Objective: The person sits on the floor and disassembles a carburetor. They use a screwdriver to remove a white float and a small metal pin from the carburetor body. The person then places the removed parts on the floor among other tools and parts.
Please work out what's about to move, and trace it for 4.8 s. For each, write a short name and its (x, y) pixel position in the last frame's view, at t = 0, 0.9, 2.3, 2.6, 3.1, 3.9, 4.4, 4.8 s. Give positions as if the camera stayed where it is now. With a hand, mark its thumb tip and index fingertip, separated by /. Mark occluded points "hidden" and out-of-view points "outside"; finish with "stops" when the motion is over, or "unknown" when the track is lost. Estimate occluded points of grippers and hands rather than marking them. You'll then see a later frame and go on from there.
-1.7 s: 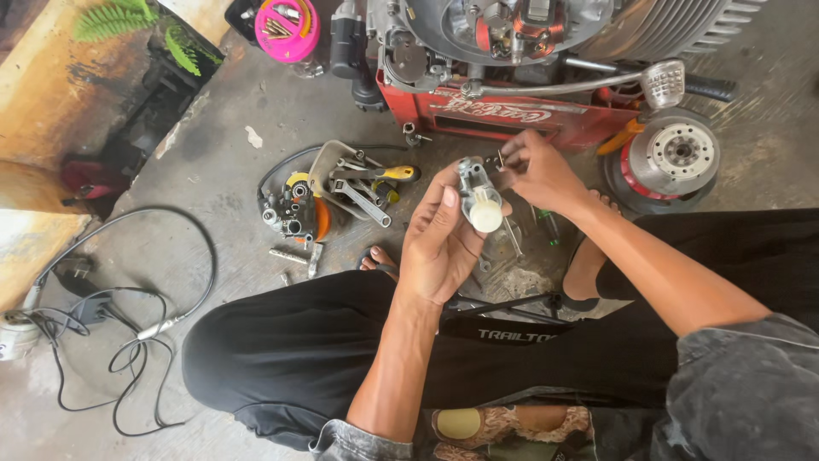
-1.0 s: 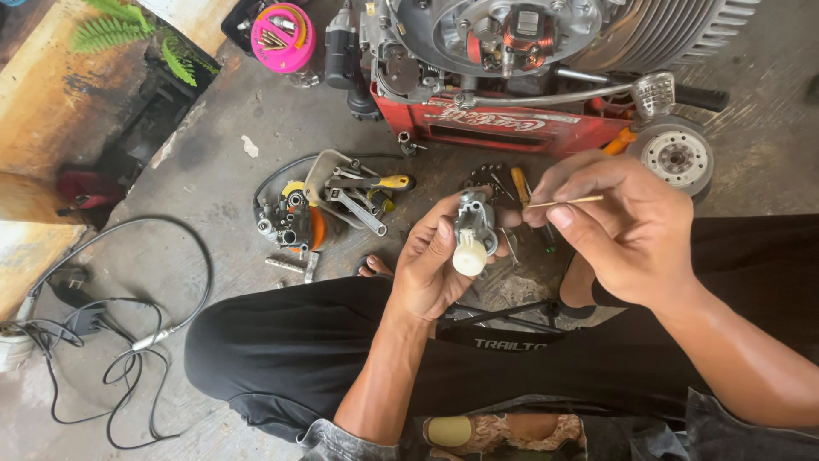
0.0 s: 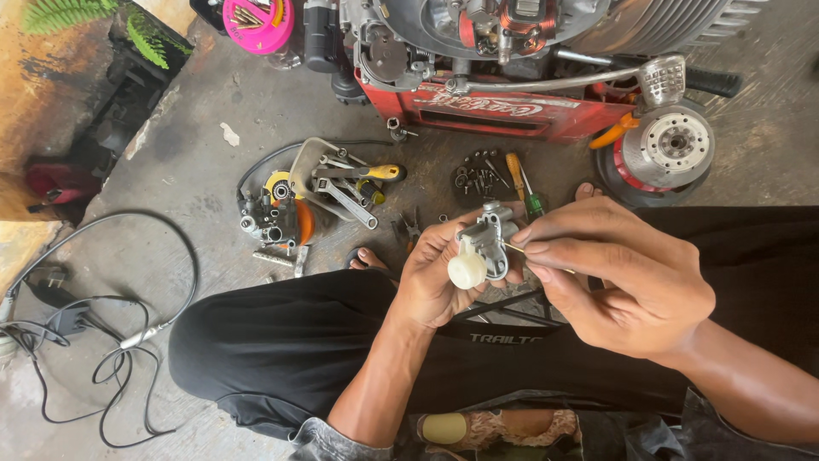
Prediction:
white plastic float: (467, 270) (495, 281) (499, 283) (502, 284) (497, 272) (502, 264) stops
thin brass-colored rod: (535, 256) (516, 251) hidden hidden (526, 252) (511, 243) (502, 255) (513, 257)
left hand: (461, 244)/(497, 213) (457, 262)/(491, 220) (463, 267)/(493, 222) (463, 265)/(493, 217) (458, 259)/(479, 210) (467, 251)/(479, 209) (466, 252)/(479, 207) (454, 259)/(469, 212)
right hand: (538, 260)/(539, 253) (526, 254)/(527, 238) (527, 246)/(528, 237) (525, 249)/(530, 237) (547, 254)/(546, 238) (540, 262)/(526, 241) (536, 266)/(518, 248) (544, 272)/(531, 253)

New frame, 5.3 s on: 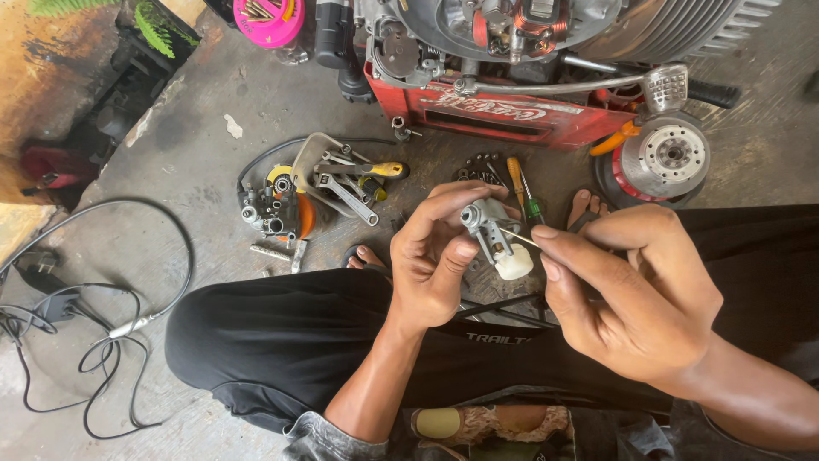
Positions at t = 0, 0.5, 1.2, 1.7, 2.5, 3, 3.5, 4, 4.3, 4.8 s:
grey metal carburetor body: (488, 225) (490, 224) (473, 214) (474, 215) (481, 224) (485, 226) (487, 222) (482, 222) (490, 237) (495, 246)
white plastic float: (513, 262) (520, 262) (510, 212) (508, 201) (499, 198) (503, 201) (505, 195) (513, 186) (514, 190) (510, 196)
thin brass-colored rod: (523, 239) (524, 228) (500, 245) (503, 236) (518, 224) (524, 225) (523, 221) (530, 210) hidden hidden
left hand: (469, 246)/(482, 198) (474, 249)/(486, 194) (464, 237)/(476, 194) (464, 237)/(472, 200) (453, 211)/(503, 214) (459, 211)/(508, 217) (461, 214)/(505, 213) (495, 246)/(458, 229) (517, 256)/(466, 240) (525, 259)/(467, 251)
right hand: (553, 249)/(547, 229) (567, 230)/(555, 215) (533, 274)/(527, 258) (537, 256)/(521, 247) (529, 227)/(533, 220) (536, 225)/(526, 211) (543, 223)/(529, 200) (544, 213)/(540, 179) (538, 207)/(535, 169) (527, 202)/(522, 168)

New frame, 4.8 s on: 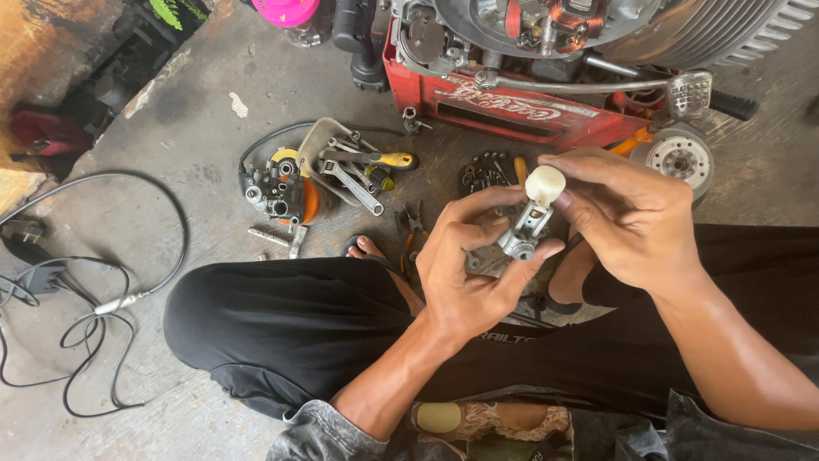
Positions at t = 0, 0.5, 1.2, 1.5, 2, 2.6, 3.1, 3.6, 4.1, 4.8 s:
grey metal carburetor body: (525, 234) (531, 238) (520, 233) (516, 232) (507, 216) (513, 222) (514, 228) (516, 222) (517, 214) (516, 215)
white plastic float: (545, 184) (552, 189) (546, 186) (546, 189) (547, 186) (545, 185) (547, 189) (549, 202) stops
left hand: (554, 249)/(496, 238) (557, 244)/(502, 244) (545, 248)/(489, 237) (541, 247)/(485, 236) (527, 241)/(483, 220) (535, 239)/(486, 228) (538, 241)/(485, 231) (530, 245)/(490, 227) (530, 241)/(491, 222) (523, 243)/(489, 224)
right hand: (553, 195)/(550, 160) (546, 204)/(543, 165) (552, 211)/(551, 191) (562, 212)/(560, 188) (571, 206)/(571, 195) (572, 210)/(566, 205) (570, 210)/(564, 208) (564, 223)/(561, 213) (570, 215)/(567, 214) (561, 222)/(562, 207)

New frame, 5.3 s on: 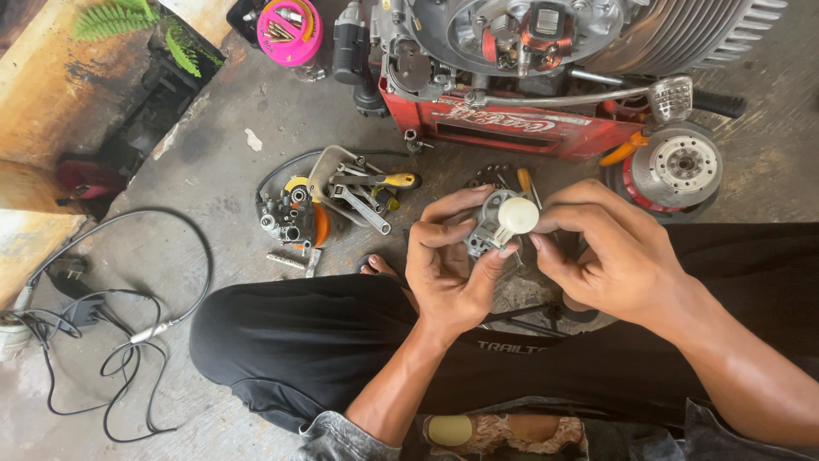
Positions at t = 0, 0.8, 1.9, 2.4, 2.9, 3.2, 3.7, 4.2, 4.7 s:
grey metal carburetor body: (490, 227) (505, 222) (494, 239) (494, 239) (491, 235) (475, 218) (478, 217) (480, 221) (476, 215)
white plastic float: (518, 215) (522, 226) (495, 211) (497, 208) (498, 201) (475, 181) (476, 180) (485, 184) (471, 187)
thin brass-colored rod: hidden hidden (522, 217) (517, 221) (519, 211) (525, 216) (501, 231) (484, 228) (498, 228)
left hand: (504, 250)/(467, 236) (471, 246)/(478, 236) (467, 219)/(490, 188) (466, 218)/(490, 186) (466, 215)/(489, 184) (447, 206)/(469, 179) (449, 203)/(472, 186) (456, 208)/(484, 189) (459, 223)/(446, 170)
right hand: (538, 233)/(540, 221) (552, 227)/(550, 218) (543, 205)/(523, 204) (541, 204)/(526, 216) (547, 191)/(532, 195) (557, 226)/(561, 210) (522, 245)/(522, 238) (503, 243)/(492, 246) (513, 234)/(514, 229)

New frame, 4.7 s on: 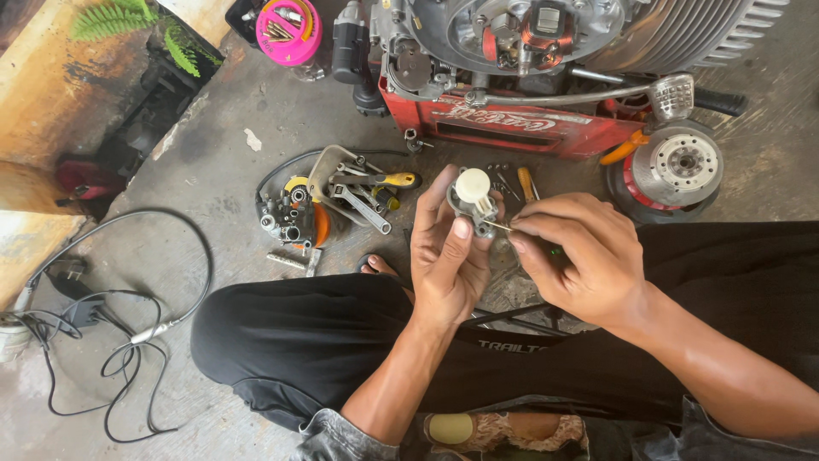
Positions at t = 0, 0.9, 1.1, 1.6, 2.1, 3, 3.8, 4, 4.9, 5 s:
grey metal carburetor body: (477, 214) (479, 213) (482, 215) (492, 226) (490, 236) (493, 234) (495, 236) (496, 238) (515, 257) (513, 257)
white plastic float: (472, 186) (474, 177) (476, 179) (489, 188) (493, 197) (488, 196) (486, 201) (487, 202) (535, 238) (537, 237)
thin brass-colored rod: (500, 227) (518, 220) (517, 223) (543, 209) (537, 220) (527, 222) (539, 224) (556, 215) hidden hidden
left hand: (460, 222)/(447, 168) (457, 216)/(465, 183) (459, 218)/(469, 183) (473, 220)/(499, 181) (470, 225)/(504, 190) (472, 226)/(502, 187) (477, 233)/(497, 183) (479, 236)/(495, 182) (505, 244)/(534, 200) (504, 242)/(535, 199)
right hand: (515, 232)/(516, 227) (526, 226)/(535, 222) (522, 234)/(532, 224) (576, 212)/(586, 194) (566, 225)/(576, 212) (558, 229)/(572, 214) (572, 224)/(583, 210) (591, 208)/(593, 191) (553, 258)/(539, 214) (555, 258)/(541, 214)

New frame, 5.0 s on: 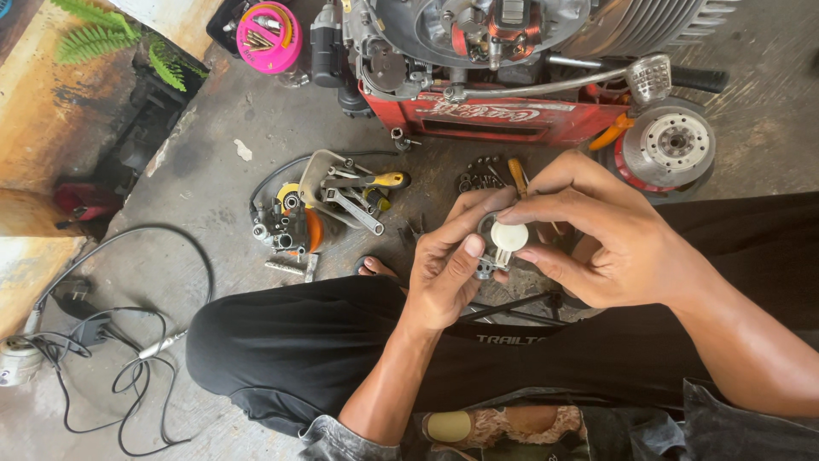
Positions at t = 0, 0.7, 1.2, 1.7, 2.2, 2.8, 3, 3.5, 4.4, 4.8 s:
grey metal carburetor body: (489, 256) (498, 240) (496, 233) (497, 232) (498, 232) (495, 233) (495, 230) (495, 226) (494, 212) (492, 209)
white plastic float: (509, 234) (517, 217) (516, 217) (516, 214) (516, 216) (518, 215) (520, 212) (516, 213) stops
left hand: (476, 242)/(509, 196) (476, 242)/(487, 226) (476, 239)/(479, 240) (478, 239)/(489, 233) (477, 241)/(488, 237) (479, 252)/(496, 230) (484, 250)/(498, 229) (498, 247)/(502, 234) (498, 241)/(501, 235) (494, 238)/(498, 227)
right hand: (527, 256)/(511, 211) (531, 235)/(517, 191) (524, 233)/(519, 194) (524, 231)/(517, 191) (523, 233)/(516, 194) (526, 230)/(521, 191) (526, 227)/(521, 187) (522, 229)/(517, 187) (519, 241)/(521, 198) (517, 241)/(523, 193)

